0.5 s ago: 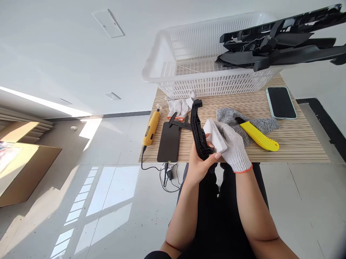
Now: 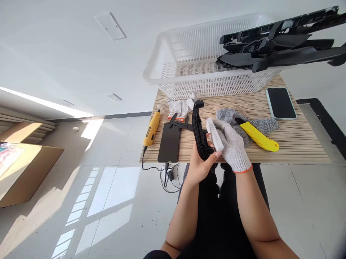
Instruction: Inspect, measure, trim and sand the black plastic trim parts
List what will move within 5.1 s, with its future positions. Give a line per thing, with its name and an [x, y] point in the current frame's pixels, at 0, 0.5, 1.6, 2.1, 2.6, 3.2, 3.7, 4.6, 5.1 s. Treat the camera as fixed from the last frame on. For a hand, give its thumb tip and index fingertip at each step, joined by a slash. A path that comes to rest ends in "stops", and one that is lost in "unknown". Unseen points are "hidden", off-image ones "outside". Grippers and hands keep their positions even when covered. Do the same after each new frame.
long black plastic trim part: [204, 151] [204, 154] [203, 152] [208, 156] [209, 152] [210, 157] [210, 157] [208, 152] [207, 151]
grey and white sanding block: [214, 138] [213, 140] hidden [217, 130] [233, 126] [213, 132] [209, 138] [240, 111] [222, 120]
left hand: [220, 151]/[210, 135] [218, 159]/[209, 140] [199, 144]/[210, 140] [202, 148]/[212, 136] [201, 143]/[209, 133] [203, 142]/[212, 135] [202, 142]/[213, 138] stops

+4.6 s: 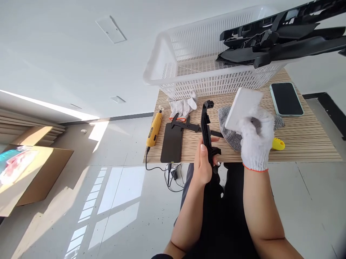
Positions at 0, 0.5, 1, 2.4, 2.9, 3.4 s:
grey and white sanding block: [243, 110] [225, 119] [247, 127] [231, 116] [227, 113] [227, 113]
right hand: [234, 126]/[239, 119] [232, 128]/[232, 125] [233, 128]/[234, 132] [232, 121]/[229, 131] [217, 136]/[214, 126] [218, 136]/[215, 126]

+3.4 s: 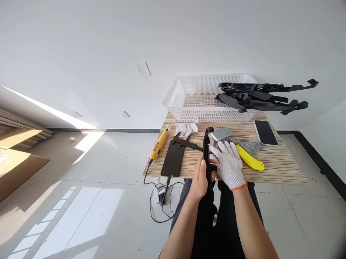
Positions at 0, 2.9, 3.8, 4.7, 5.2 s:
long black plastic trim part: [208, 165] [199, 147] [202, 127] stops
right hand: [213, 154]/[211, 146] [239, 161]/[242, 156] [226, 133]/[230, 132] stops

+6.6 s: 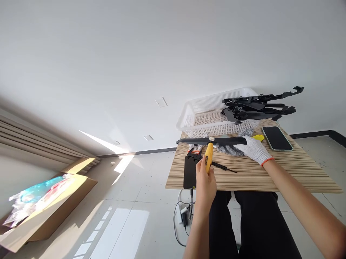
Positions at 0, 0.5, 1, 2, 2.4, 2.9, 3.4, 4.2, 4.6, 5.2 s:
yellow rotary tool: [209, 157] [198, 158] [168, 148] [198, 153] [213, 152] [213, 153] [183, 154] [181, 153] [198, 155] [205, 157]
left hand: [211, 166]/[206, 155] [202, 166]/[195, 156] [169, 154]/[165, 148] [195, 162]/[196, 150] [208, 161]/[212, 149] [209, 162]/[212, 149] [182, 161]/[181, 151] [180, 161]/[179, 151] [195, 163]/[197, 152] [201, 167]/[203, 154]

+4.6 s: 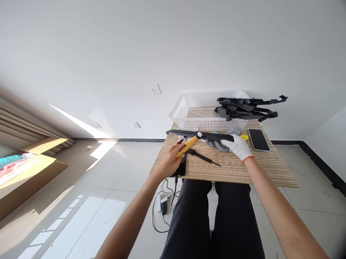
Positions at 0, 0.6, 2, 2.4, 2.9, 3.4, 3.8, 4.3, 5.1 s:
long black plastic trim part: [201, 135] [200, 135] [201, 135] [201, 135] [201, 137] [198, 140] [193, 137] [191, 138] [203, 155]
yellow rotary tool: [187, 146] [193, 148] [155, 152] [166, 148] stops
yellow utility knife: [244, 137] [244, 137] [244, 137] [244, 137] [244, 137] [244, 137] [244, 137] [244, 137] [231, 138]
left hand: [182, 154]/[185, 143] [187, 157]/[191, 146] [156, 158]/[153, 150] [163, 153]/[164, 148] [163, 160]/[161, 152] [186, 171]/[175, 154] [182, 168]/[175, 152] [202, 179]/[206, 174] [208, 177]/[209, 177]
right hand: [222, 141]/[226, 140] [222, 140]/[225, 140] [222, 140]/[226, 140] [223, 141]/[226, 140] [221, 144]/[227, 138] [221, 147]/[225, 145] [222, 154]/[228, 153] [198, 185]/[193, 182] [237, 139]/[234, 135]

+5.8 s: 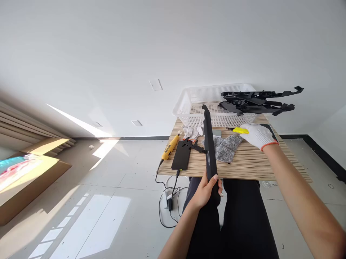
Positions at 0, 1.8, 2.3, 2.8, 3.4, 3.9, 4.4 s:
long black plastic trim part: [210, 153] hidden [211, 144] [211, 141] [211, 167] [208, 154] [208, 156]
grey knitted glove: [227, 147] [205, 145] [210, 150] [215, 154] [207, 126] [206, 112] [204, 114]
right hand: [240, 135]/[240, 129] [206, 162]/[203, 156] unknown

